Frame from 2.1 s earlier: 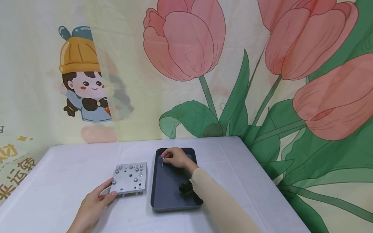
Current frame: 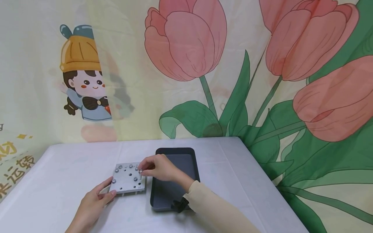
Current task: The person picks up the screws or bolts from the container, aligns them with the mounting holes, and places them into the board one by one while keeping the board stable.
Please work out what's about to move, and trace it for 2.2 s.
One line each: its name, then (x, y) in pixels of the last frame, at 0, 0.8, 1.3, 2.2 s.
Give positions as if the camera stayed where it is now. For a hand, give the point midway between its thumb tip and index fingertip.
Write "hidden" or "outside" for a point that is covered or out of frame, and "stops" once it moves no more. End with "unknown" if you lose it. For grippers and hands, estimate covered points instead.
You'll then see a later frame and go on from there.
silver bolt: (140, 175) (139, 181) stops

